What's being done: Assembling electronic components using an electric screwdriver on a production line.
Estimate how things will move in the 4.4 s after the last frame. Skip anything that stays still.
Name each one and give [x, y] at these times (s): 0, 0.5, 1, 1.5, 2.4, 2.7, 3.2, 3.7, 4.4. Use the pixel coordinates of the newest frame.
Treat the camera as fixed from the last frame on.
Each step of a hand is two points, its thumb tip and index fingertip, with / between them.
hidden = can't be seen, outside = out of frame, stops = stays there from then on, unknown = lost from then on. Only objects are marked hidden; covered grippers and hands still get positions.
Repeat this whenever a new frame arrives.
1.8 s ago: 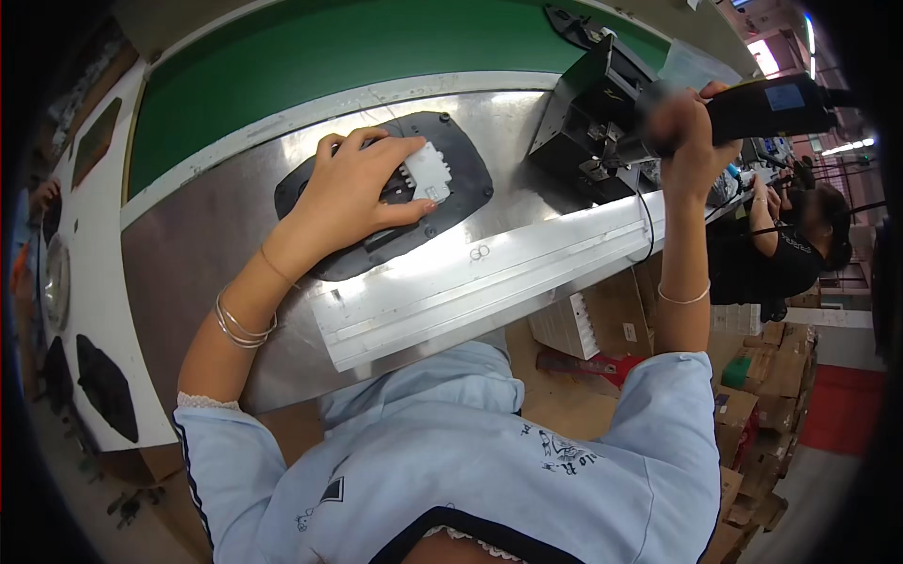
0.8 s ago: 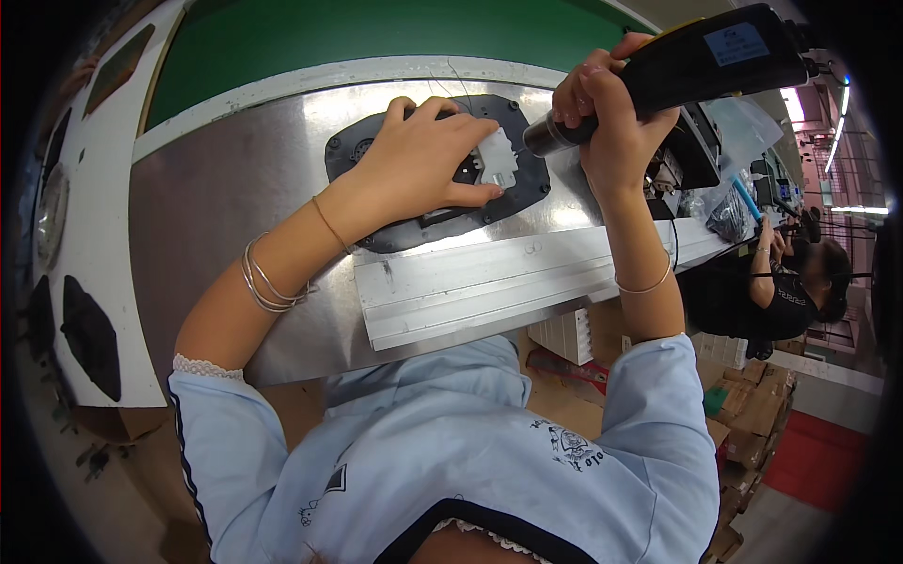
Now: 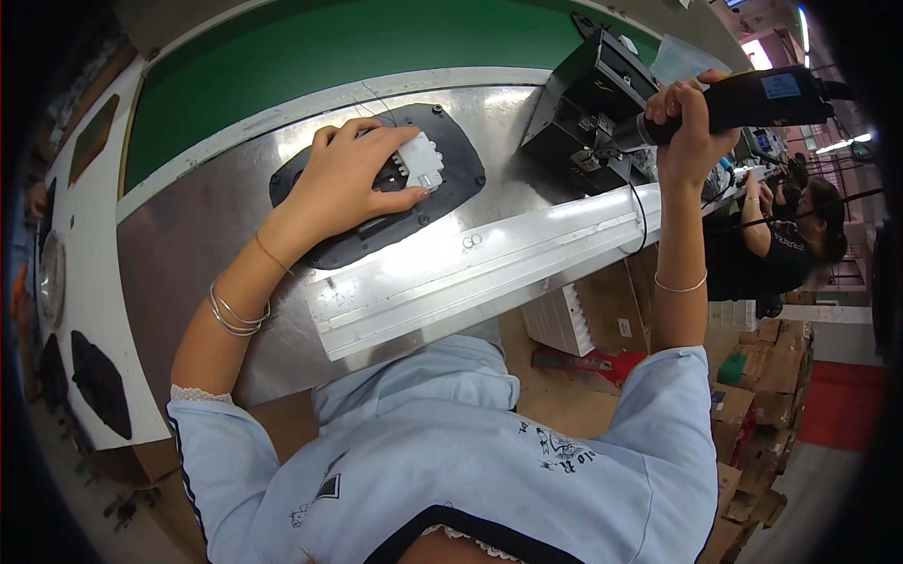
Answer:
black and yellow electric screwdriver: [722, 106] [669, 96] [492, 14] [478, 18] [746, 111] [718, 97] [605, 49] [469, 30] [444, 32]
left hand: [420, 196]/[412, 137] [429, 200]/[416, 136] [438, 202]/[414, 143] [439, 204]/[416, 145] [432, 203]/[417, 143] [429, 204]/[413, 143] [437, 202]/[418, 141] stops
right hand: [679, 82]/[697, 73] [617, 79]/[625, 26] [419, 42]/outside [408, 51]/[422, 19] [711, 85]/[726, 62] [669, 80]/[687, 69] [537, 35]/outside [411, 46]/[419, 5] [388, 57]/[396, 22]

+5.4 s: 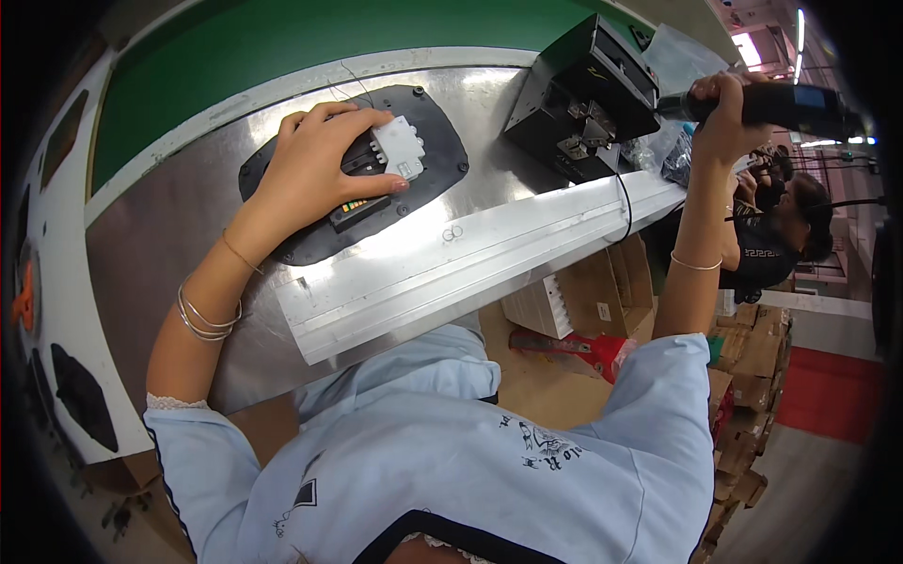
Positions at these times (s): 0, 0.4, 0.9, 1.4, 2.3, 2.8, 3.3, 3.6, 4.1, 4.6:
black and yellow electric screwdriver: [755, 104] [726, 114] [704, 113] [489, 24] [433, 23] [731, 108] [699, 110] [555, 41] [492, 42] [462, 43]
black plastic base with white connector: [354, 172] [354, 166] [323, 179] [314, 187] [311, 197] [334, 189] [325, 186] [318, 186] [308, 188] [304, 191]
left hand: [400, 190]/[384, 124] [397, 191]/[383, 125] [404, 190]/[387, 125] [425, 181]/[401, 114] [417, 187]/[392, 130] [406, 186]/[388, 120] [407, 184]/[387, 117] [414, 184]/[394, 115] [414, 182]/[389, 124] [412, 182]/[388, 122]
right hand: [717, 71]/[739, 70] [683, 87]/[704, 74] [669, 85]/[683, 37] [460, 16]/outside [354, 14]/outside [691, 80]/[709, 66] [661, 81]/[674, 48] [510, 35]/outside [459, 39]/outside [420, 52]/[416, 0]

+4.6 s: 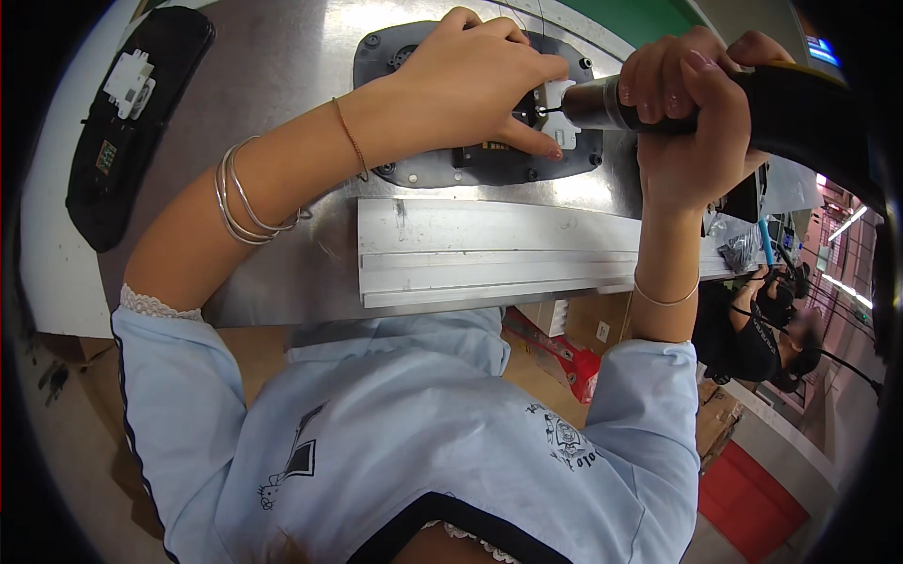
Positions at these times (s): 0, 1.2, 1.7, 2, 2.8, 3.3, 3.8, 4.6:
black and yellow electric screwdriver: [748, 107] [759, 356] [786, 323] [815, 277] [814, 243] [817, 246] [813, 238] [789, 157]
black plastic base with white connector: [477, 104] outside [748, 64] stops
black plastic base with white connector: [134, 124] [134, 124] [135, 111] [236, 64] [514, 108] stops
left hand: [555, 151]/[551, 76] [656, 36]/outside [131, 113]/[129, 67] [231, 78]/[246, 31] [551, 158]/[564, 133] [543, 153]/[567, 134] stops
right hand: [703, 73]/[736, 38] [751, 324]/[771, 306] [782, 294]/[802, 278] [810, 242]/[827, 241] [798, 200]/[819, 179] [807, 210]/[821, 210] [800, 205]/[816, 203] [763, 99]/[777, 101]

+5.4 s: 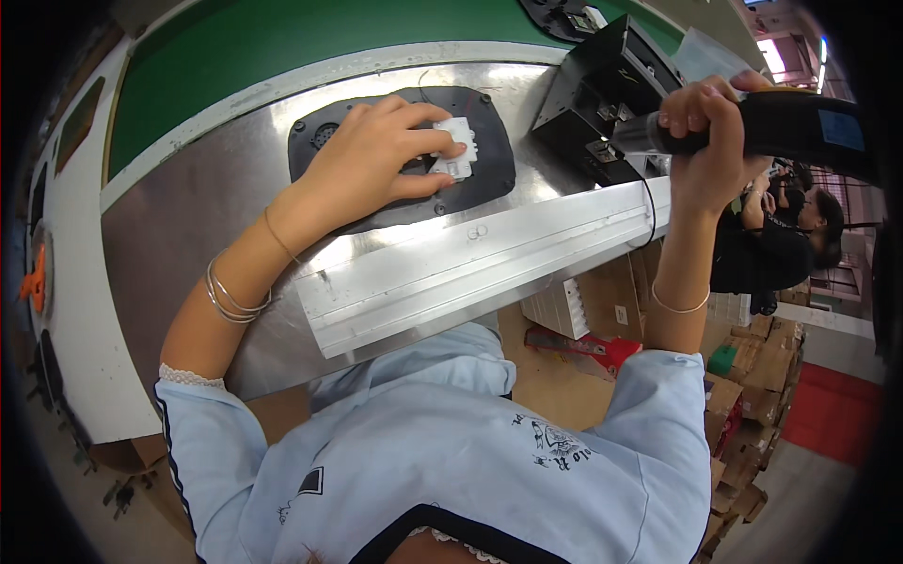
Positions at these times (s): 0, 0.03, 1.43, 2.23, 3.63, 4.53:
black and yellow electric screwdriver: [748, 124] [753, 126] [620, 51] [759, 126] [567, 15] [627, 37]
black plastic base with white connector: [404, 158] [404, 157] [391, 156] [416, 153] [362, 162] [371, 161]
left hand: [444, 181]/[450, 155] [444, 180]/[450, 154] [451, 183]/[454, 159] [449, 179]/[455, 154] [457, 182]/[446, 99] [456, 181]/[442, 106]
right hand: [698, 85]/[716, 61] [716, 94]/[735, 75] [545, 31]/[575, 15] [731, 97]/[749, 86] [486, 23]/outside [542, 27]/outside

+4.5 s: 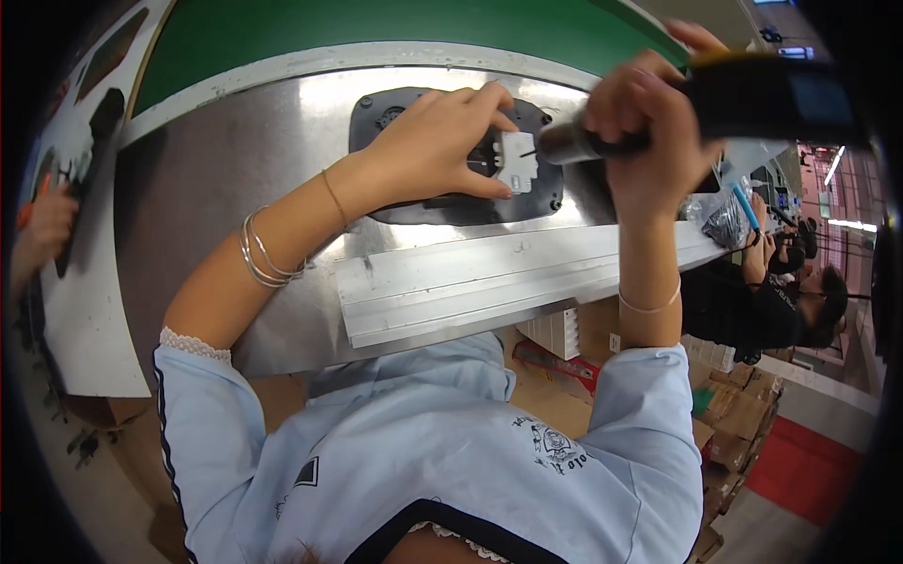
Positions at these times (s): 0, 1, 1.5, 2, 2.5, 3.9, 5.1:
black and yellow electric screwdriver: [708, 106] [746, 166] [664, 79] [649, 72] [761, 194] [759, 186] [679, 68]
black plastic base with white connector: [456, 155] [458, 157] [447, 153] [445, 153] [478, 95] [645, 41] [645, 41]
black plastic base with white connector: [85, 176] [85, 176] [85, 176] [85, 176] [85, 176] [478, 168] [467, 152]
left hand: [502, 189]/[504, 114] [497, 185]/[499, 110] [504, 187]/[504, 112] [501, 185]/[501, 113] [502, 121]/[517, 87] [476, 175]/[487, 140] [488, 173]/[493, 144]
right hand: [641, 75]/[656, 16] [709, 133]/[722, 80] [594, 65]/[613, 25] [571, 68]/[595, 39] [707, 156]/[725, 115] [719, 151]/[738, 117] [612, 46]/[628, 29]

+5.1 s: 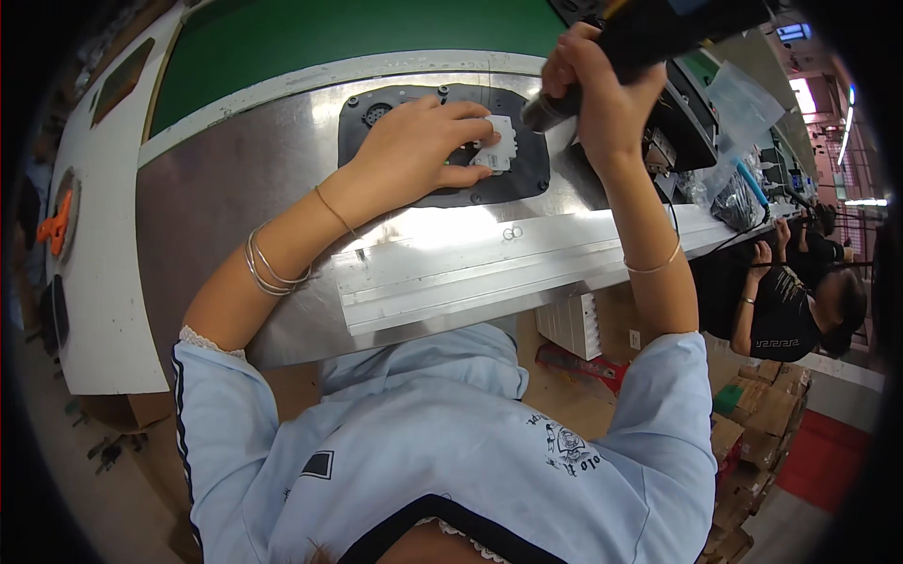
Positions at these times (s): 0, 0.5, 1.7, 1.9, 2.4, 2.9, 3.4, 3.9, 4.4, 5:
black and yellow electric screwdriver: [642, 42] [773, 146] [659, 68] [657, 63] [779, 169] [761, 140] [684, 78] [649, 62] [647, 48] [774, 157]
black plastic base with white connector: [444, 147] [450, 145] [444, 145] [444, 145] [456, 154] [483, 159] [477, 160] [472, 158] [476, 161] [481, 161]
left hand: [482, 171]/[485, 143] [474, 169]/[479, 140] [483, 172]/[488, 143] [482, 173]/[487, 144] [487, 173]/[491, 144] [521, 183]/[529, 135] [525, 188]/[508, 108] [527, 187]/[513, 106] [530, 187]/[514, 101] [524, 188]/[509, 106]
right hand: [573, 32]/[587, 14] [735, 118]/[752, 106] [588, 57]/[609, 41] [580, 58]/[605, 46] [738, 128]/[758, 116] [726, 118]/[740, 118] [608, 62]/[631, 35] [574, 55]/[600, 35] [571, 51]/[578, 13] [729, 125]/[751, 116]

